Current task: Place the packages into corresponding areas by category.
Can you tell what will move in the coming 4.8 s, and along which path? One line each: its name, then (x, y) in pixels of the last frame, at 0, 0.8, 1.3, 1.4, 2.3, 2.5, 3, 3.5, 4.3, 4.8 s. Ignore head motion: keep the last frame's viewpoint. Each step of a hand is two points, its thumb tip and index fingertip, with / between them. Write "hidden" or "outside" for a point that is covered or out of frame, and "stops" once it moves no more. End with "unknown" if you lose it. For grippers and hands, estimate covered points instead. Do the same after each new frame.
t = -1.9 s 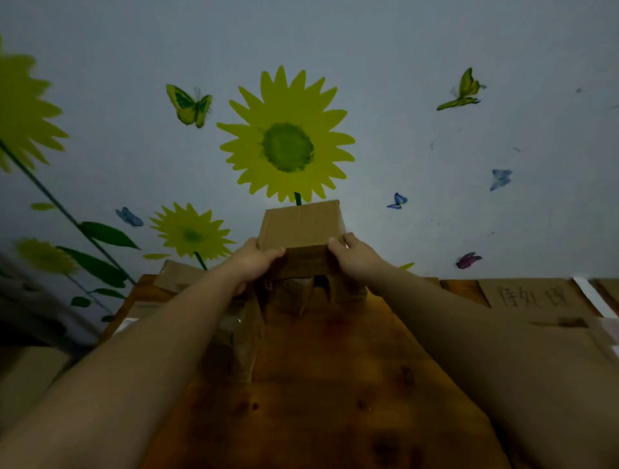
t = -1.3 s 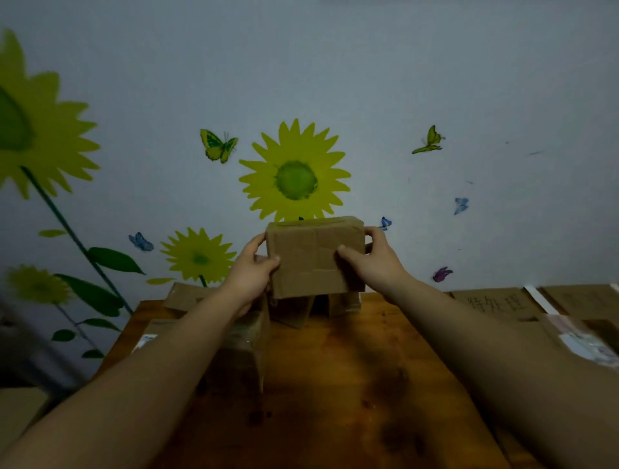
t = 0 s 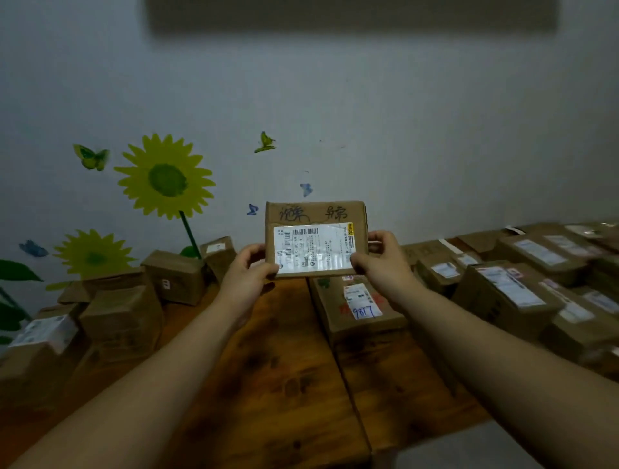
brown box with handwriting and a white label with yellow corner: (316, 239) (590, 294) outside outside outside outside outside outside hidden hidden
left hand: (275, 264)/(271, 243) (521, 294)/(515, 278) outside outside outside outside outside outside outside (474, 353)/(414, 345)
right hand: (351, 258)/(363, 235) outside outside outside outside outside outside outside outside (489, 275)/(445, 242)

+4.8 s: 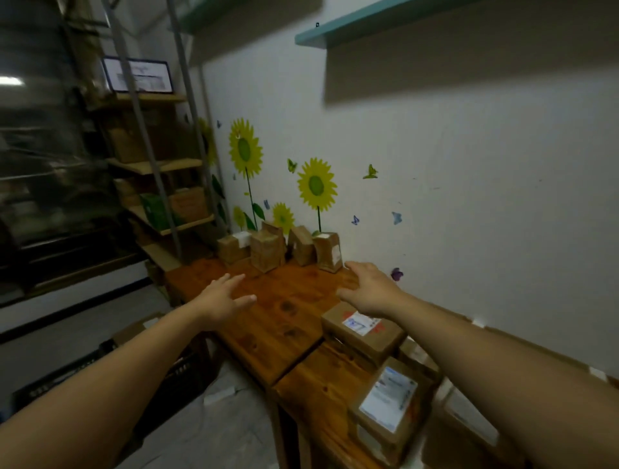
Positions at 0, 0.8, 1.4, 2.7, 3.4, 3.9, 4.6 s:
small crumpled taped box with wraparound label: (328, 251) (328, 251) (328, 251) (320, 230) (293, 223) (287, 235) (376, 357)
left hand: (255, 294)/(242, 271) (250, 242)/(251, 230) (286, 228)/(288, 222) (300, 233)/(302, 230) (277, 212)/(282, 213) (269, 223)/(281, 220) (372, 308)/(392, 303)
right hand: (334, 288)/(345, 260) (288, 244)/(303, 234) (309, 235)/(322, 231) (304, 235)/(319, 229) (289, 216)/(313, 206) (290, 237)/(298, 236) (369, 398)/(422, 396)

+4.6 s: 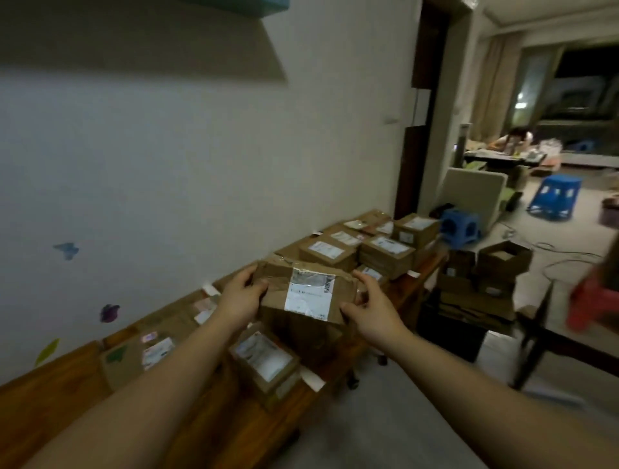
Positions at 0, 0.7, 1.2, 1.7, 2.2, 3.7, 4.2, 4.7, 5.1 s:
small crumpled taped box with wraparound label: (308, 292) (380, 250) (374, 251) (373, 262) (371, 271) stops
left hand: (264, 280)/(265, 266) (356, 233)/(354, 231) (374, 248)/(348, 236) (388, 266)/(382, 260) (358, 252)/(343, 240) outside outside outside outside
right hand: (341, 300)/(351, 267) (394, 268)/(403, 239) (386, 258)/(387, 243) (392, 268)/(382, 256) (370, 251)/(359, 241) outside outside outside outside

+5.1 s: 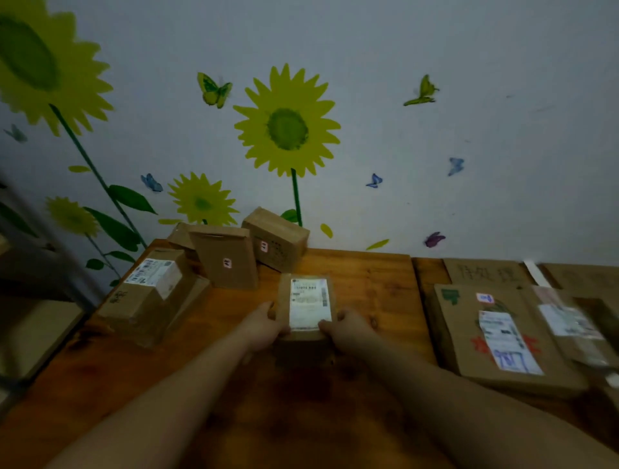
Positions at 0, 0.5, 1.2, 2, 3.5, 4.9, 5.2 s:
taped brown box with large pale green-white label: (305, 311) (367, 229) (512, 426) outside hidden outside outside
long taped box with barcode label and black handwriting: (147, 293) (147, 293) hidden hidden (152, 295) (229, 290) (355, 284)
left hand: (289, 326)/(276, 299) (346, 284)/(320, 222) (482, 447)/(459, 362) outside (108, 312)/(105, 294) (116, 318)/(121, 269) (247, 335)/(242, 263)
right hand: (320, 321)/(326, 317) (391, 274)/(409, 246) (550, 465)/(543, 411) outside (158, 314)/(166, 297) (207, 316)/(235, 288) (394, 355)/(448, 325)

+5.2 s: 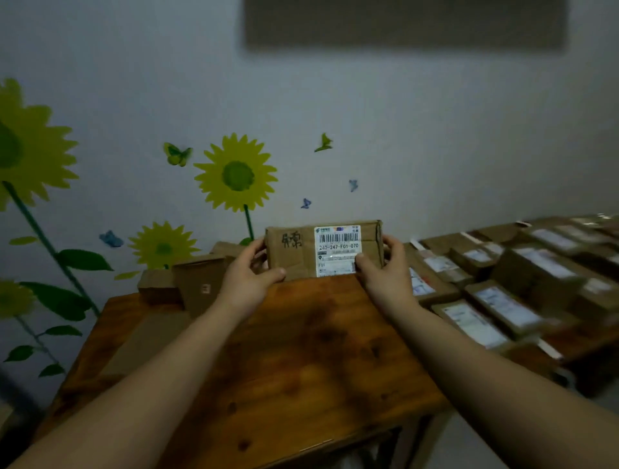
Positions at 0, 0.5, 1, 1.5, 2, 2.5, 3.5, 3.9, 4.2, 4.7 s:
long taped box with barcode label and black handwriting: (324, 250) outside outside outside outside outside outside outside outside hidden
left hand: (284, 270)/(268, 237) (551, 263)/(545, 229) outside outside outside outside outside outside outside (615, 230)/(580, 221)
right hand: (359, 252)/(376, 233) outside outside outside outside outside outside outside outside outside/(591, 205)

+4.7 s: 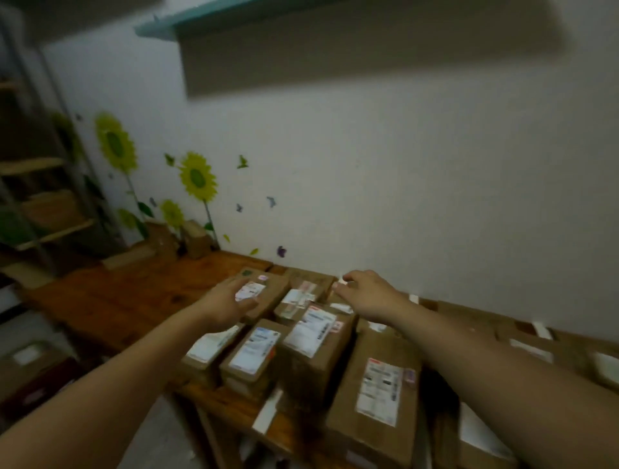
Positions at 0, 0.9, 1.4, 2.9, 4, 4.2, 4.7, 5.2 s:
flat brown box with small red sticker and white label: (161, 240) (161, 240) (161, 240) (135, 225) (145, 218) (159, 234) (176, 288) (205, 321)
left hand: (259, 294)/(248, 273) (118, 238)/(112, 225) (79, 232)/(80, 221) (106, 221)/(113, 213) (105, 210)/(117, 197) (117, 232)/(132, 220) (130, 287)/(157, 265) (155, 324)/(182, 298)
right hand: (331, 281)/(341, 277) (165, 235)/(182, 230) (129, 229)/(145, 221) (119, 213)/(126, 215) (125, 202)/(141, 183) (133, 221)/(154, 204) (125, 287)/(152, 279) (160, 321)/(187, 312)

